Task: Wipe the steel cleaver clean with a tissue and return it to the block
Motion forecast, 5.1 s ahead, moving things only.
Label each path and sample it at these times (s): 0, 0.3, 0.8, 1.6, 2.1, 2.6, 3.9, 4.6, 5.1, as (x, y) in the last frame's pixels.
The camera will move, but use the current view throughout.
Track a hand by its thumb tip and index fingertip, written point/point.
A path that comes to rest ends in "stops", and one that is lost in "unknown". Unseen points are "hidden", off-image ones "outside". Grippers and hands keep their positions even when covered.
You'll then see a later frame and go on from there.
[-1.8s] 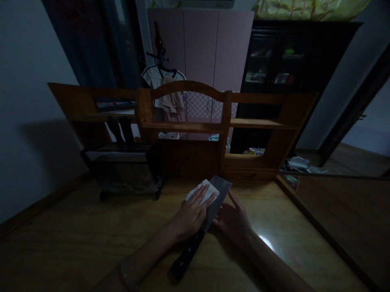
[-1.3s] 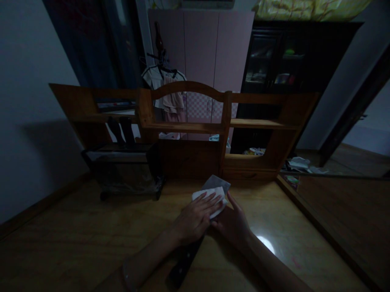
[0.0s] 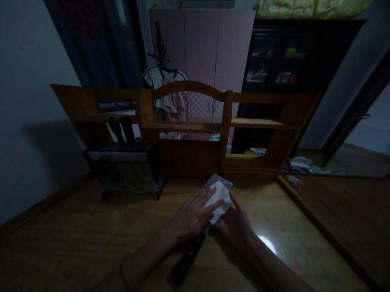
steel cleaver with black handle: (207, 221) (207, 222) (207, 218) (210, 215) stops
white tissue: (218, 201) (218, 201) (218, 200) (216, 195) (217, 195) (214, 193) (215, 192) (210, 189) (213, 191)
left hand: (213, 215)/(224, 201) (213, 215)/(222, 200) (198, 212)/(208, 213) (218, 228)/(217, 210) (219, 224)/(220, 196) (216, 219)/(217, 198) (215, 217)/(219, 204) (204, 207)/(215, 192) (208, 213)/(220, 202)

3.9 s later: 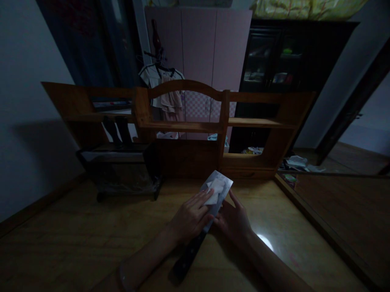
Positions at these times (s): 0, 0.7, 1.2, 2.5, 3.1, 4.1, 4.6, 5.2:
white tissue: (213, 192) (208, 188) (211, 190) (214, 200) (211, 198) (213, 198) (217, 199) (204, 188)
left hand: (212, 217)/(217, 204) (202, 207)/(213, 192) (206, 213)/(218, 202) (201, 207)/(212, 197) (200, 206)/(209, 196) (204, 214)/(216, 194) (213, 217)/(222, 197) (199, 198)/(207, 185)
right hand: (227, 192)/(213, 193) (228, 191)/(215, 193) (228, 192)/(214, 193) (228, 191)/(212, 191) (226, 192)/(214, 195) (225, 193)/(214, 195) (225, 193)/(209, 191) (224, 193)/(206, 198)

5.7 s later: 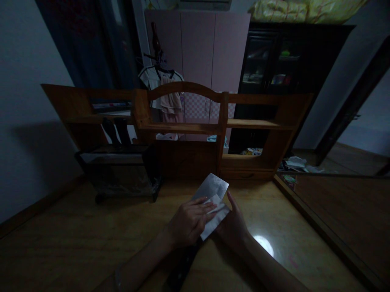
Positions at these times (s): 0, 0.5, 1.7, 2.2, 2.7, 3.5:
steel cleaver with black handle: (202, 221) (210, 218) (212, 213) stops
white tissue: (214, 216) (211, 205) (218, 216) (206, 199) (218, 217) (214, 221)
left hand: (207, 219)/(222, 215) (204, 212)/(217, 204) (211, 226)/(224, 220) (199, 205)/(210, 195) (210, 223)/(226, 220) (204, 219)/(219, 224)
right hand: (224, 194)/(209, 198) (228, 194)/(213, 194) (229, 196)/(220, 197) stops

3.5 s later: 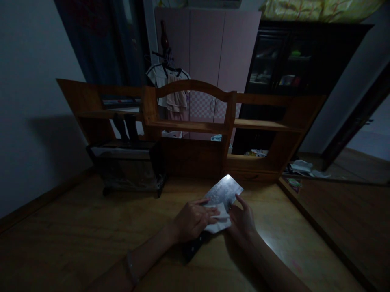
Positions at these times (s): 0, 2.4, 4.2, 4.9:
white tissue: (218, 219) (210, 184) (211, 203) (209, 197)
left hand: (208, 217)/(222, 223) (208, 183)/(212, 177) (196, 191)/(195, 191) (205, 189)/(207, 183)
right hand: (232, 196)/(225, 196) (226, 188)/(224, 187) (198, 208)/(191, 211) (215, 218)/(209, 201)

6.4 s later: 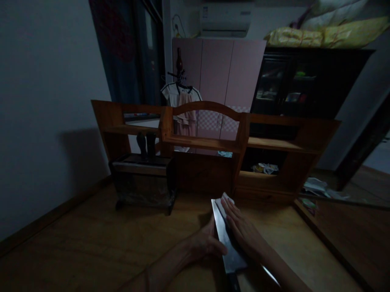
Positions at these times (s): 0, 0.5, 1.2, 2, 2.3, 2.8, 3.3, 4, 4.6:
steel cleaver with black handle: (229, 249) (230, 250) (230, 252) (232, 253) (232, 254) (233, 256) (229, 255) (232, 257) (229, 256)
white tissue: (225, 204) (226, 205) (229, 208) (231, 215) (232, 210) (230, 206) (220, 210) (231, 213) (221, 212)
left hand: (229, 256)/(224, 208) (229, 257)/(225, 209) (230, 258)/(228, 208) (229, 258)/(228, 211) (228, 259)/(230, 212) (230, 261)/(231, 213) (228, 261)/(237, 226) (229, 264)/(231, 212) (226, 260)/(233, 222)
right hand: (228, 220)/(224, 202) (228, 221)/(225, 202) (233, 223)/(230, 204) (235, 224)/(228, 210) (233, 224)/(231, 206) (229, 229)/(225, 208) (218, 224)/(214, 204) (233, 230)/(229, 210) (222, 230)/(215, 211)

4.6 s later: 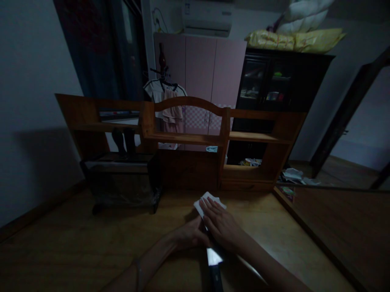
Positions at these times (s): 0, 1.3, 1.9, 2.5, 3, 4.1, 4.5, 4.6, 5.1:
white tissue: (205, 204) (213, 204) (212, 216) (225, 218) (203, 219) (218, 219) (220, 216) (213, 216) (212, 218)
left hand: (211, 248)/(218, 212) (212, 249)/(216, 205) (211, 247)/(219, 220) (213, 250)/(217, 207) (211, 247)/(218, 225) (213, 250)/(218, 208) (212, 249)/(218, 209) (213, 249)/(220, 217) (212, 248)/(219, 216)
right hand: (206, 220)/(200, 203) (215, 221)/(208, 204) (213, 232)/(205, 211) (232, 226)/(224, 210) (209, 233)/(200, 213) (220, 227)/(212, 211) (220, 227)/(214, 209) (217, 231)/(210, 212) (216, 231)/(207, 214)

